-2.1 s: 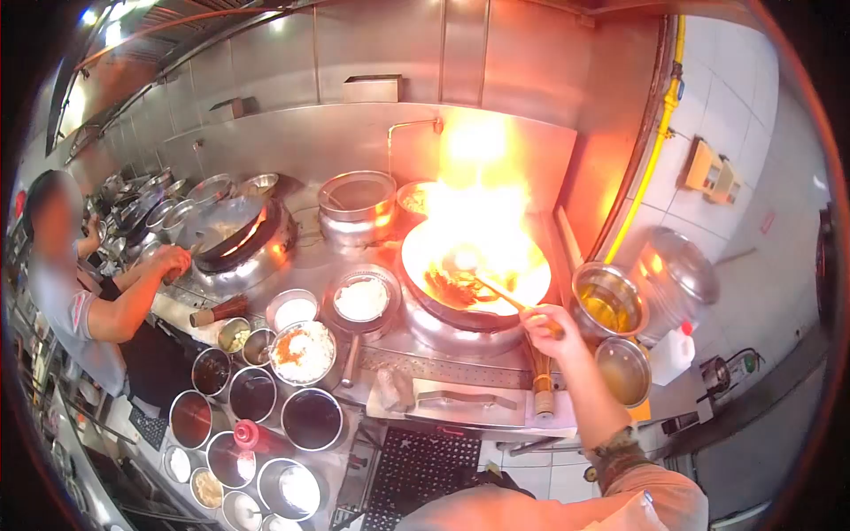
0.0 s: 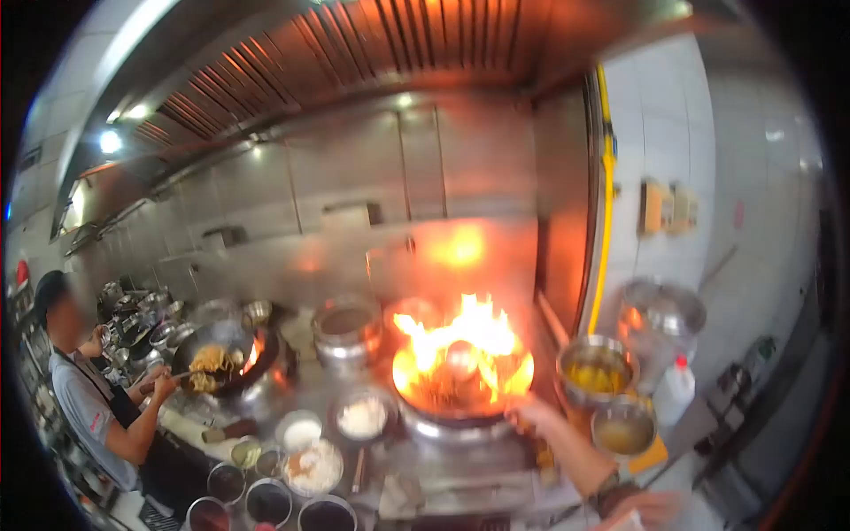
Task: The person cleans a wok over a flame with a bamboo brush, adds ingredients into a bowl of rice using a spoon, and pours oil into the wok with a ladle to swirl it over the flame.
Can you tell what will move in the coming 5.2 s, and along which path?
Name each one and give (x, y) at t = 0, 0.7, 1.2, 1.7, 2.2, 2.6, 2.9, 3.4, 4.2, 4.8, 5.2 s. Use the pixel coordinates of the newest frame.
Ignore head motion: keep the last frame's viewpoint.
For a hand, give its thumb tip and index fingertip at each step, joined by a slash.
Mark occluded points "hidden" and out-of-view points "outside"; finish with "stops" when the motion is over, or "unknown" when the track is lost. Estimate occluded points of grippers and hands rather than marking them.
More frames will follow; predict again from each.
long steel ladle with wooden handle: (486, 385) (507, 376) (506, 377) (508, 376) (511, 367) (473, 390) (491, 372) (495, 387) (503, 402) (489, 405) (488, 408)
left hand: (430, 528)/(430, 527) outside outside outside outside outside outside outside outside outside outside
right hand: (509, 410)/(505, 407) (531, 418)/(528, 407) (527, 421)/(524, 413) (525, 416)/(524, 408) (527, 408)/(525, 398) (505, 394)/(500, 395) (504, 388)/(502, 391) (520, 406)/(516, 403) (517, 432)/(519, 431) (514, 425)/(515, 427) (505, 432)/(508, 434)

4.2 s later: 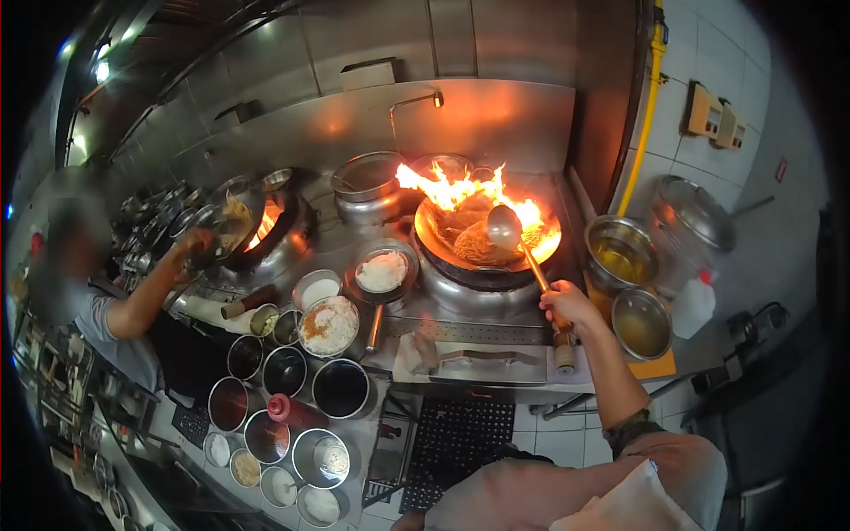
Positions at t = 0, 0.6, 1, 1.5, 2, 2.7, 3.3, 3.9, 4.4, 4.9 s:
long steel ladle with wooden handle: (529, 259) (513, 260) (513, 263) (521, 268) (535, 258) (530, 243) (525, 244) (536, 238) (530, 238) (512, 240)
grey wiping cloth: (417, 353) (417, 353) (417, 353) (417, 353) (411, 348) (544, 344) (528, 379) (401, 350) (414, 350) (414, 352)
left hand: (439, 521)/(437, 509) outside/(442, 518) outside/(423, 525) (419, 486)/(418, 480) (427, 340)/(407, 340) (542, 350)/(543, 333) (533, 384)/(520, 382) (416, 350)/(405, 349) (434, 368)/(396, 352) (440, 410)/(419, 385)
right hand: (540, 295)/(542, 295) (538, 287)/(539, 290) (528, 293)/(530, 296) (534, 293)/(537, 299) (557, 290)/(558, 294) (551, 281)/(550, 281) (543, 274)/(542, 276) (543, 278)/(545, 279) (538, 283)/(540, 281) (549, 285)/(537, 263)

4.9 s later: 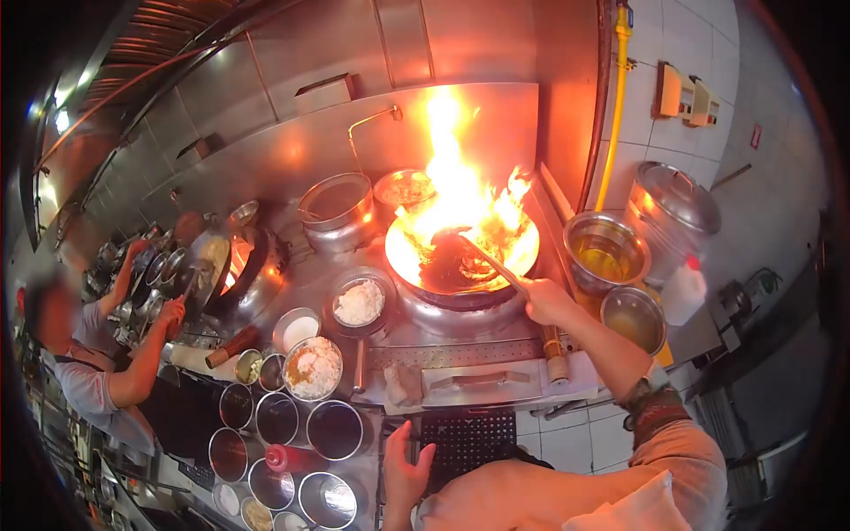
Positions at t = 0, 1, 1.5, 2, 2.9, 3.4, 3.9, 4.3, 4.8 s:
long steel ladle with wooden handle: (489, 260) (484, 253) (484, 259) (510, 256) (493, 255) (487, 258) (496, 261) (561, 233) (538, 273)
left hand: (435, 448)/(410, 425) (413, 456)/(395, 435) (414, 462)/(400, 442) (408, 471)/(395, 454) (414, 458)/(402, 440) (418, 454)/(410, 436) (424, 455)/(415, 437) (426, 458)/(416, 441) (451, 435)/(441, 418)
right hand: (533, 303)/(518, 280) (530, 290)/(512, 271) (537, 299)/(521, 280) (542, 300)/(536, 289) (510, 283)/(509, 279) (509, 287)/(509, 284) (539, 313)/(533, 286) (594, 297)/(593, 271) (601, 320)/(587, 296)

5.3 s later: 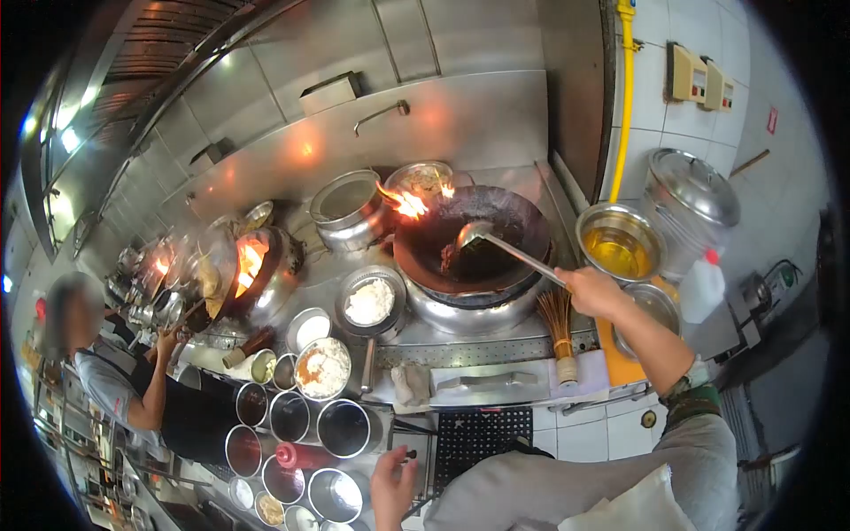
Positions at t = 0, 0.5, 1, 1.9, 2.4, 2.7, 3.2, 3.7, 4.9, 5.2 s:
long steel ladle with wooden handle: (515, 254) (507, 253) (497, 265) (516, 242) (588, 231) (611, 240) (612, 234) (619, 233) (495, 269) (509, 257)
left hand: (414, 464)/(404, 451) (427, 458)/(417, 439) (413, 466)/(403, 451) (413, 468)/(405, 453) (431, 464)/(422, 448) (467, 451)/(458, 434) (480, 435)/(469, 418) (497, 297)/(486, 298) (441, 463)/(431, 447) (428, 466)/(419, 447)
right hand: (578, 295)/(558, 273) (564, 293)/(542, 275) (532, 298)/(528, 294) (538, 294)/(536, 276) (630, 303)/(627, 272) (651, 308)/(647, 279) (650, 289)/(651, 264) (665, 284)/(665, 271) (535, 299)/(530, 293) (538, 306)/(537, 298)

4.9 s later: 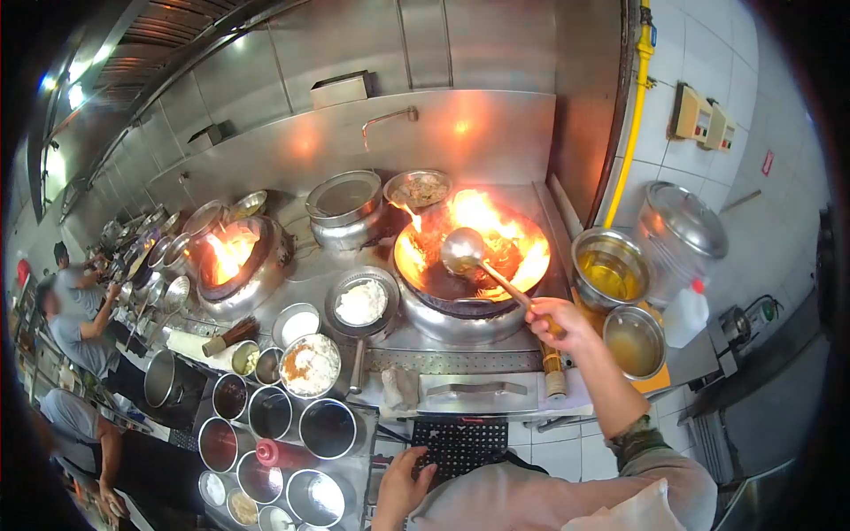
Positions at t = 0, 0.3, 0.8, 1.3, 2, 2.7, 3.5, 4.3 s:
long steel ladle with wooden handle: (499, 279) (514, 268) (514, 260) (512, 257) (613, 260) (606, 255) (608, 256) (515, 255)
left hand: (435, 468)/(425, 451) (424, 470)/(414, 451) (408, 467)/(401, 448) (459, 451)/(455, 435) (490, 442)/(480, 423) (481, 431)/(471, 420) (486, 437)/(479, 420) (465, 452)/(446, 434)
right hand: (536, 311)/(531, 306) (538, 318)/(537, 311) (535, 307)/(532, 298) (554, 317)/(552, 287) (646, 319)/(644, 293) (640, 318)/(641, 288) (641, 317)/(642, 290) (551, 311)/(549, 289)

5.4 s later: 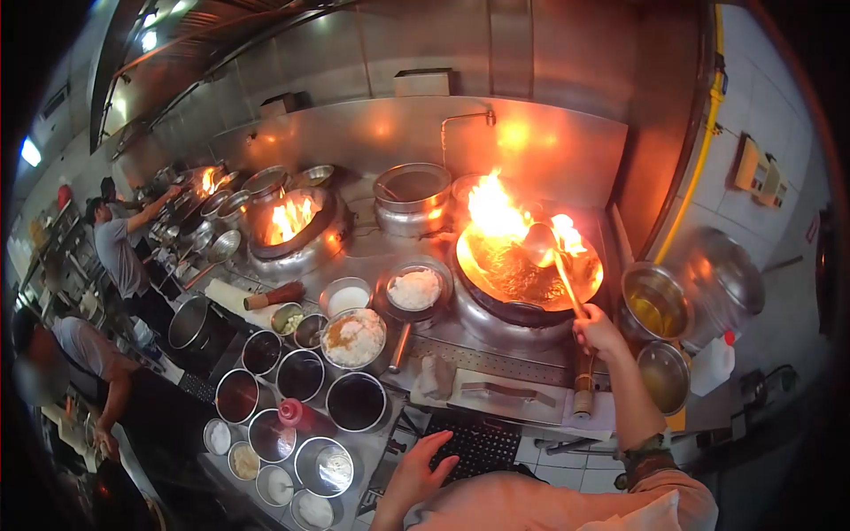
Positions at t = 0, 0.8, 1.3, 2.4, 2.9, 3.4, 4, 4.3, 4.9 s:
long steel ladle with wooden handle: (562, 275) (562, 293) (571, 292) (561, 285) (572, 277) (560, 287) (598, 289) (575, 283) (579, 278)
left hand: (457, 459)/(448, 434) (435, 461)/(431, 439) (428, 454)/(424, 435) (430, 439)/(426, 420) (424, 441)/(419, 425) (429, 444)/(423, 426) (415, 450)/(409, 435) (440, 434)/(438, 416) (416, 438)/(411, 422)
right hand: (576, 325)/(575, 314) (588, 336)/(585, 327) (593, 336)/(590, 331) (584, 322)/(581, 319) (591, 329)/(588, 314) (582, 313)/(579, 312) (617, 339)/(615, 326) (585, 328)/(584, 315) (588, 332)/(587, 318)

